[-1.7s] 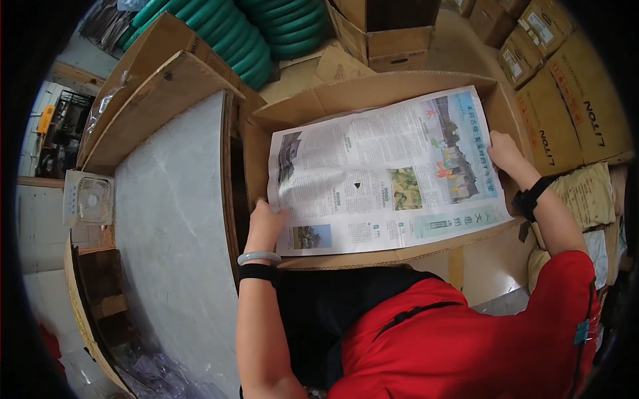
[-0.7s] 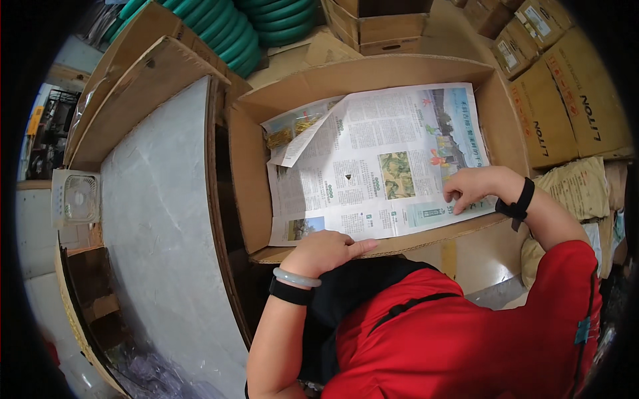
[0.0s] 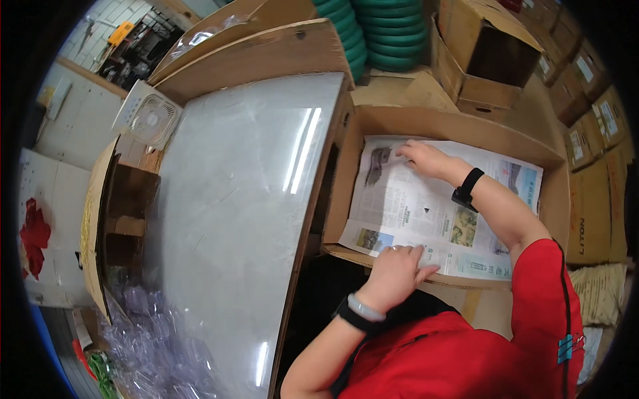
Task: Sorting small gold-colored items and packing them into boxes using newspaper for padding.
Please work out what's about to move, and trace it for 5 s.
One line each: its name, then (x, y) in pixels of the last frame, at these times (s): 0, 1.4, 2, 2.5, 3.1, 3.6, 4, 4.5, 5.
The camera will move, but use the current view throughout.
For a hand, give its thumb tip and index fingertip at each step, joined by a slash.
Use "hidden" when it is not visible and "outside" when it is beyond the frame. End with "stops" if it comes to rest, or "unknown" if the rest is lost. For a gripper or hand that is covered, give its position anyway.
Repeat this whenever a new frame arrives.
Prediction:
newspaper sheet: (439, 207) hidden hidden hidden (280, 342) stops
flat printed cardboard sheet: (95, 219) (95, 219) (92, 223) (94, 224) (101, 252) (112, 249) (131, 232) (132, 227) (130, 237)
tangled bundle of gold twist ties: (89, 214) (89, 214) (86, 220) (82, 230) (80, 257) (88, 257) (106, 240) (126, 238) (119, 265)
left hand: (433, 269)/(414, 257) (262, 373)/(250, 371) (279, 369)/(258, 368) (284, 364)/(264, 366) (270, 375)/(254, 374) (268, 375)/(254, 375) (261, 376)/(248, 374) (201, 362)/(194, 352) (149, 308)/(148, 305)
right hand: (411, 166)/(402, 157) (102, 228)/(109, 221) (87, 211)/(96, 198) (94, 220)/(92, 204) (99, 211)/(95, 203) (117, 212)/(112, 199) (155, 205)/(153, 198) (160, 196)/(157, 199) (155, 214)/(162, 214)

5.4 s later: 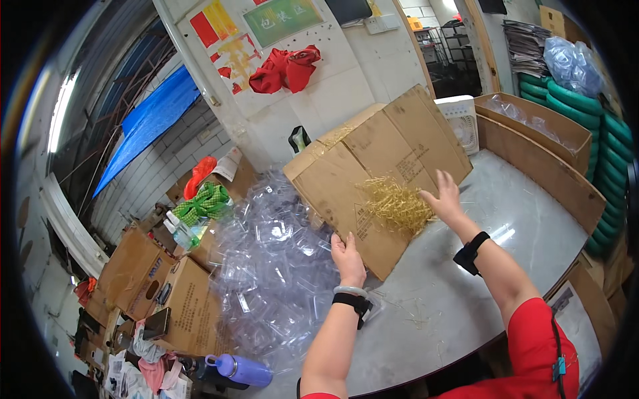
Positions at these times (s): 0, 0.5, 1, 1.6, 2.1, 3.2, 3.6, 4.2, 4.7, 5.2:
flat printed cardboard sheet: (381, 178) (383, 179) (376, 182) (381, 183) (379, 178) (374, 172) (396, 161) (394, 141) (378, 139) (383, 137)
tangled bundle of gold twist ties: (397, 204) (387, 203) (418, 224) (426, 233) stops
slotted cardboard sheet: (319, 150) (319, 150) (319, 150) (319, 150) (319, 150) (319, 150) (319, 150) (335, 168) (336, 167) (342, 164)
left hand: (350, 233)/(346, 229) (355, 233)/(354, 229) (347, 224)/(348, 218) (337, 208)/(338, 204) (334, 210)/(334, 207) (342, 201)/(343, 200) (377, 177)/(383, 171) (329, 197)/(332, 193) (327, 193)/(333, 191) (324, 194)/(330, 190)
right hand: (421, 194)/(438, 170) (375, 169)/(382, 170) (425, 191)/(430, 189) (454, 215)/(454, 212) (419, 219)/(415, 215) (439, 216)/(434, 199) (430, 213)/(439, 187) (443, 176)/(444, 164) (432, 156)/(437, 144) (433, 149)/(437, 139)

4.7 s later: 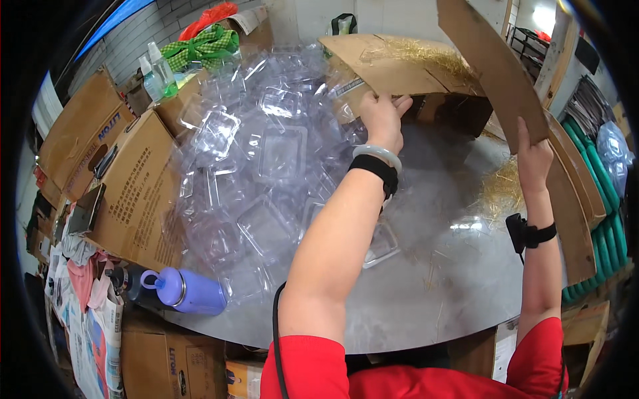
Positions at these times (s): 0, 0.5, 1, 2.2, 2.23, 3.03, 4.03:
flat printed cardboard sheet: (494, 70) (511, 73) (527, 95) (584, 199) (581, 201) (552, 175) (600, 268)
left hand: (384, 86)/(390, 88) (379, 86)/(385, 86) (382, 92)/(384, 89) (468, 191)/(461, 178) (485, 207)/(475, 186) (493, 222)/(489, 207) (511, 244)/(528, 222)
right hand: (521, 123)/(525, 117) (533, 120)/(534, 114) (540, 152)/(544, 145) (548, 236)/(549, 224) (538, 234)/(539, 222) (513, 209)/(513, 199) unknown

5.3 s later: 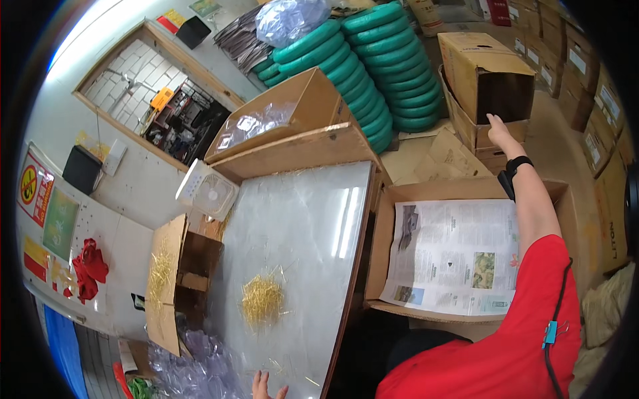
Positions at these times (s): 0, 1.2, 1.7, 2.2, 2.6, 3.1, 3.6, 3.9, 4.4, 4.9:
tangled bundle of gold twist ties: (262, 298) (224, 329) (219, 311) (218, 291) (207, 295) (206, 322) (206, 295) (202, 289) (214, 254) (216, 290)
left hand: (285, 390)/(264, 373) (274, 375)/(244, 369) (218, 327)/(220, 321) (219, 328)/(215, 320) (223, 328)/(213, 321) (198, 322)/(195, 318) (207, 309)/(202, 309) (212, 311)/(199, 308) (225, 317)/(216, 310) (216, 304)/(212, 301)
right hand: (495, 128)/(488, 113) (229, 319)/(210, 313) (236, 302)/(225, 291) (226, 282)/(216, 275) (204, 276)/(196, 276) (214, 308)/(206, 301) (207, 279)/(197, 277) (201, 265)/(193, 263) (211, 238)/(206, 230) (223, 292)/(226, 285)

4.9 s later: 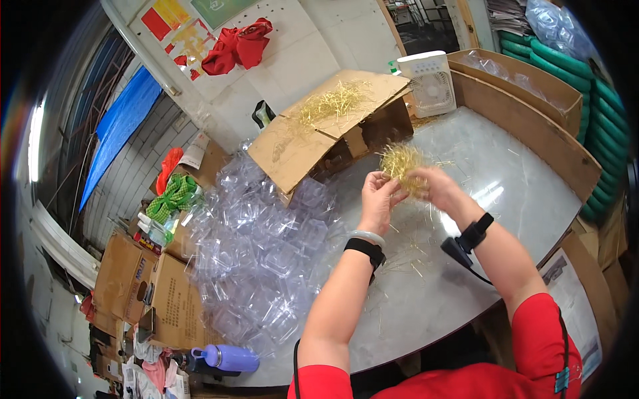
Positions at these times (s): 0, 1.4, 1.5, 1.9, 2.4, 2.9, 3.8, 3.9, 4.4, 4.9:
tangled bundle of gold twist ties: (402, 166) (439, 131) (452, 135) (457, 128) (456, 134) (450, 126) (457, 112) (461, 118) (467, 118) (479, 122)
left hand: (395, 177)/(388, 171) (364, 236)/(362, 223) (360, 273)/(360, 260) (265, 352)/(264, 344) (393, 335)/(390, 330) stops
right hand: (411, 174)/(412, 170) (453, 117)/(454, 120) (468, 120)/(466, 123) (480, 132)/(472, 131) (474, 130)/(469, 130) (472, 127)/(459, 124) (466, 117)/(461, 116) (472, 117)/(467, 117) (478, 126)/(473, 122) (486, 127)/(473, 120)

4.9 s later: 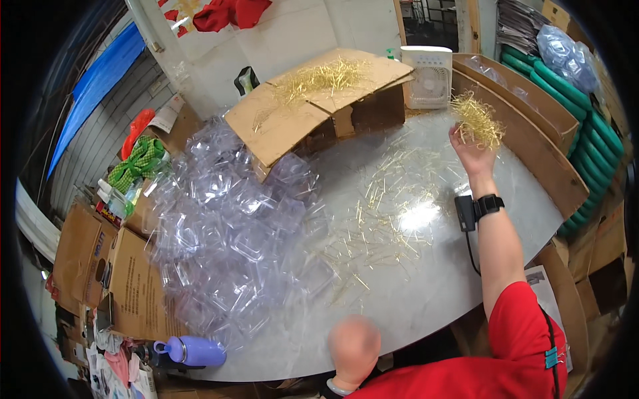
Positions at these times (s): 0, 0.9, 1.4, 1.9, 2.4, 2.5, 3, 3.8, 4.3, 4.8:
tangled bundle of gold twist ties: (477, 122) (463, 124) (460, 115) (406, 161) (382, 223) (390, 214) (377, 163) (379, 139) (400, 132) (385, 141)
right hand: (483, 128)/(471, 119) (456, 104)/(458, 100) (463, 99)/(465, 101) (442, 143)/(430, 144) (423, 225)/(424, 194) (415, 208)/(416, 188) (405, 149)/(409, 144) (399, 148)/(399, 140) (410, 112)/(416, 110) (408, 129)/(399, 117)

